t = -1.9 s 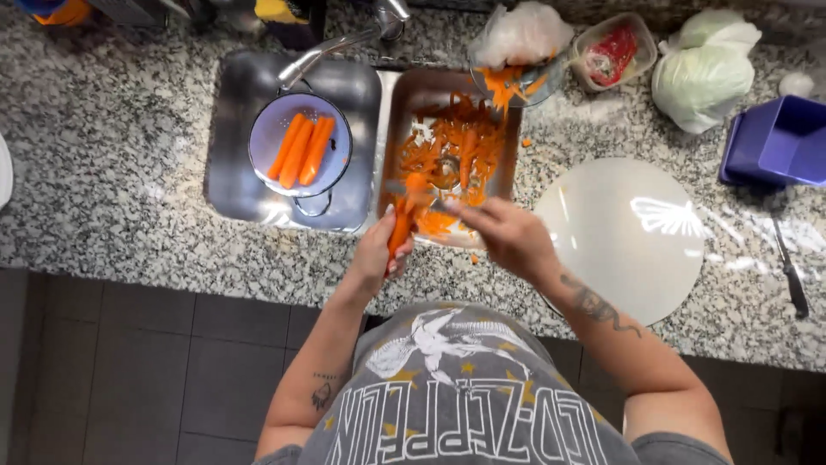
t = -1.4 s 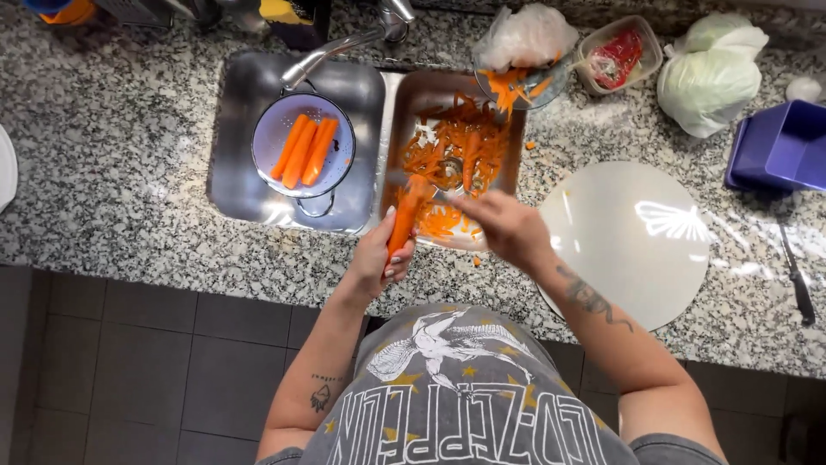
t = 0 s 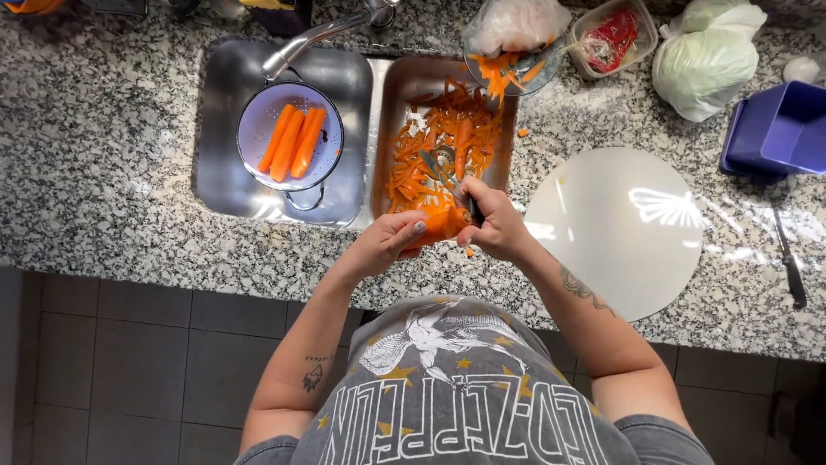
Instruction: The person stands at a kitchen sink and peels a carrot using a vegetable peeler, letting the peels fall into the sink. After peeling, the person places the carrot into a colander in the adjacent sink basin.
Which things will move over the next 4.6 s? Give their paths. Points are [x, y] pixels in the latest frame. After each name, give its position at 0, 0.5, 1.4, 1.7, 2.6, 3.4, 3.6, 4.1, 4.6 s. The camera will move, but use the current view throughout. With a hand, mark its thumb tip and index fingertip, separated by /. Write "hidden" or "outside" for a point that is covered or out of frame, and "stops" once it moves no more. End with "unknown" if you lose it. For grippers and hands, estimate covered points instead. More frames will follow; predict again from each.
vegetable peeler with black handle: [452, 185] [443, 188] [472, 133] [464, 133] [473, 143] [488, 249] [473, 209] [507, 186] [484, 171]
short thick carrot: [434, 226] [431, 224] [420, 173] [435, 177] [337, 167] [319, 137] stops
left hand: [426, 222]/[431, 246] [426, 218]/[427, 244] [407, 179]/[416, 182] [418, 187]/[428, 190] [346, 160]/[308, 154] [352, 242]/[345, 260] [408, 197]/[406, 195] [415, 192]/[407, 164] [442, 182]/[429, 178]
right hand: [460, 247]/[463, 211] [445, 232]/[456, 211] [485, 152]/[488, 165] [431, 166]/[469, 147] [469, 177]/[487, 170] [467, 246]/[469, 249] [458, 208]/[463, 209] [497, 201]/[518, 184] [492, 199]/[497, 181]

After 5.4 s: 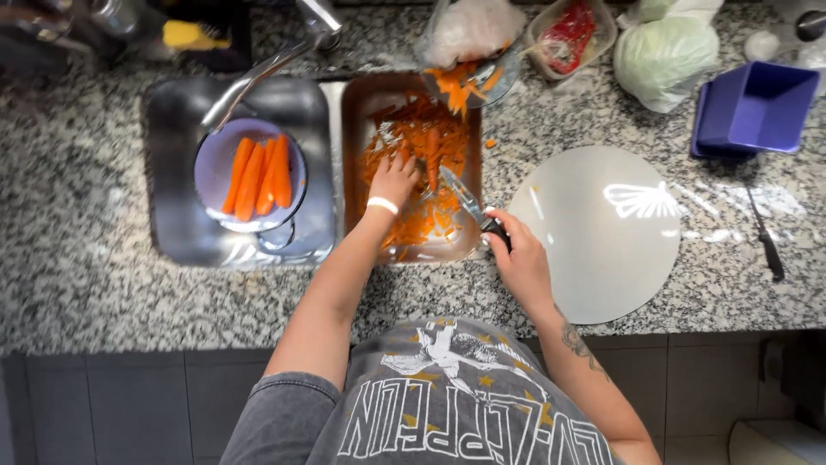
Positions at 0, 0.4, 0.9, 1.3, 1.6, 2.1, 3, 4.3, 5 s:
vegetable peeler with black handle: [472, 207] [502, 176] [434, 143] [445, 86] [413, 101] [406, 100] [517, 16] [410, 138] [395, 227]
long tapered carrot: [393, 190] [392, 196] [416, 202] [398, 210] [397, 209] [394, 208] [395, 208] [350, 201] [373, 214]
clump of carrot peels: [454, 85] [454, 85] [454, 85] [455, 76] [428, 135] hidden hidden hidden hidden
left hand: [409, 180]/[415, 172] [393, 173]/[401, 168] [391, 206]/[392, 190] [385, 226]/[376, 206] [383, 226]/[374, 206] [381, 226]/[372, 208] [382, 228]/[373, 213] [368, 244]/[347, 215] [390, 280]/[360, 246]
right hand: [487, 234]/[490, 212] [516, 197]/[516, 184] [444, 161]/[451, 135] [450, 93]/[459, 82] [437, 124]/[438, 114] [431, 125]/[432, 114] [498, 40]/[522, 32] [431, 190]/[438, 151] [441, 238]/[422, 222]

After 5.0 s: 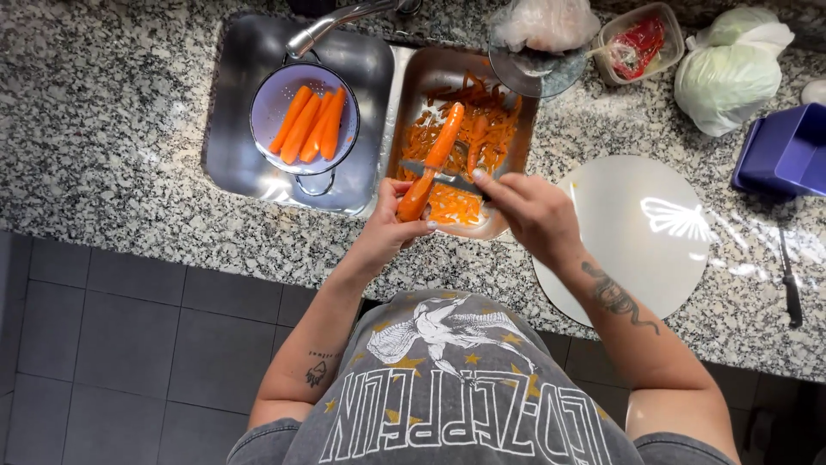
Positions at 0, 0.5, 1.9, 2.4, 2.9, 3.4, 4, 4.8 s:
vegetable peeler with black handle: [449, 180] [462, 153] [449, 169] [510, 115] [430, 202] [511, 116] stops
long tapered carrot: [431, 163] [409, 178] [419, 176] [428, 181] [428, 163] [414, 172] [425, 168] [427, 172]
left hand: [434, 228]/[411, 192] [417, 212]/[404, 198] [423, 220]/[414, 201] [421, 235]/[413, 212] [425, 216]/[421, 199] [414, 215]/[410, 197] [406, 211]/[413, 199] [415, 225]/[411, 202]
right hand: [490, 199]/[477, 179] [503, 186]/[487, 161] [493, 197]/[476, 179] [529, 143]/[528, 130] [477, 222]/[455, 204] [539, 150]/[533, 136] [533, 145]/[534, 131] [541, 151]/[534, 134]

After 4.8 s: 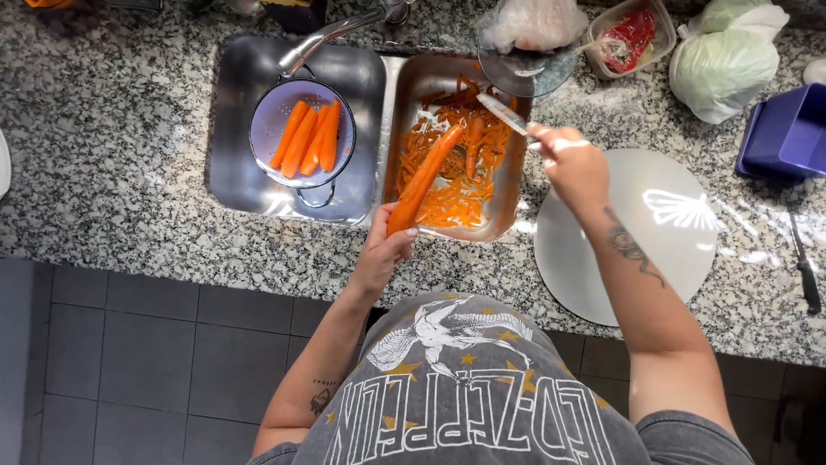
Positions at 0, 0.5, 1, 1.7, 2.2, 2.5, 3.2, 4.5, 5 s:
vegetable peeler with black handle: [510, 118] [437, 181] [421, 208] [438, 190] [503, 109] [430, 199] [458, 169] [450, 160] [441, 186]
long tapered carrot: [422, 180] [418, 173] [415, 168] [420, 162] [414, 180] [416, 174] [422, 178] [420, 185] [425, 174]
left hand: [413, 233]/[409, 210] [415, 220]/[410, 205] [414, 221]/[408, 208] [409, 215]/[415, 199] [399, 226]/[408, 207] [404, 215]/[409, 196] [406, 222]/[413, 199] [413, 226]/[413, 204] [413, 217]/[420, 202]
right hand: [536, 151]/[528, 135] [485, 209]/[462, 189] [468, 225]/[449, 211] [485, 212]/[464, 196] [526, 139]/[523, 125] [480, 217]/[456, 198] [497, 197]/[481, 176] [498, 182]/[477, 165] [488, 211]/[468, 195]

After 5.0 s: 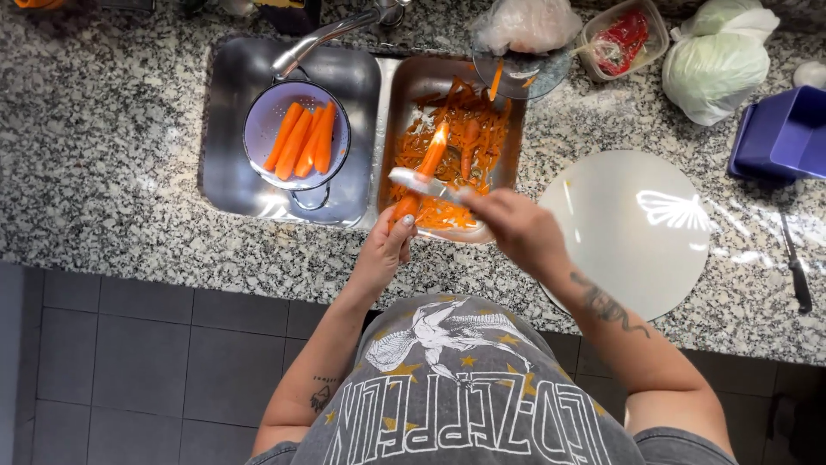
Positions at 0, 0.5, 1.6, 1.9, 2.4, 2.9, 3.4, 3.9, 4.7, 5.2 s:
vegetable peeler with black handle: [436, 189] [499, 113] [451, 166] [469, 144] [502, 124] [445, 186] [427, 193] [434, 183] [484, 134] [452, 155]
long tapered carrot: [421, 177] [411, 193] [402, 204] [406, 198] [417, 195] [411, 187] [409, 197] [409, 196] [405, 215] [408, 210]
left hand: [409, 220]/[415, 205] [402, 233]/[392, 210] [399, 234]/[393, 216] [395, 236]/[395, 220] [402, 240]/[413, 211] [416, 216]/[410, 204] [402, 212]/[415, 213] [410, 218]/[407, 205] [393, 212]/[411, 218] [396, 210]/[416, 218]
right hand: [484, 214]/[464, 198] [528, 146]/[525, 132] [485, 189]/[473, 173] [500, 179]/[494, 160] [524, 162]/[521, 148] [482, 205]/[469, 189] [467, 212]/[449, 197] [474, 206]/[457, 189] [515, 164]/[512, 157] [487, 183]/[473, 164]

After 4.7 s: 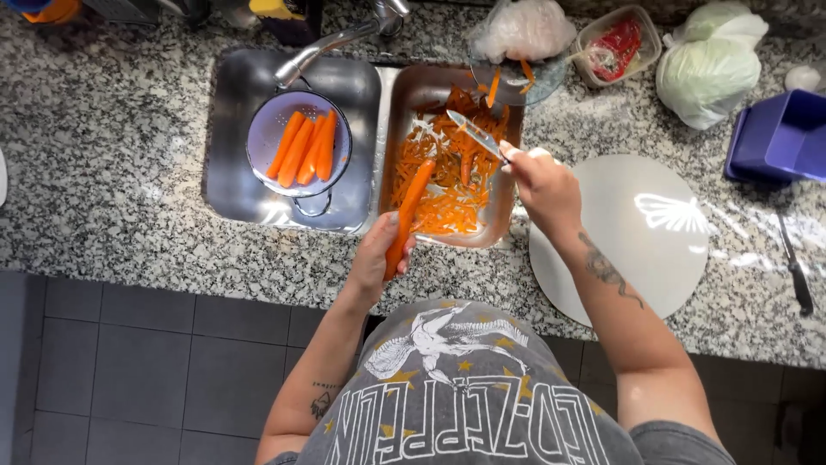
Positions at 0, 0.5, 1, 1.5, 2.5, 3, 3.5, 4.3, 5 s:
vegetable peeler with black handle: [484, 139] [453, 160] [434, 188] [455, 164] [486, 143] [484, 142] [483, 145] [442, 177] [462, 156]
left hand: [395, 215]/[413, 221] [398, 213]/[417, 222] [392, 214]/[417, 219] [403, 216]/[414, 214] [406, 222]/[416, 223] [404, 217]/[414, 216] [399, 216]/[411, 212] [400, 210]/[427, 226] [419, 223]/[417, 214]
right hand: [515, 168]/[511, 161] [487, 187]/[474, 169] [475, 207]/[457, 194] [492, 194]/[480, 176] [517, 172]/[508, 154] [517, 168]/[507, 153] [514, 169]/[508, 156] [483, 202]/[468, 187] [492, 171]/[481, 167]

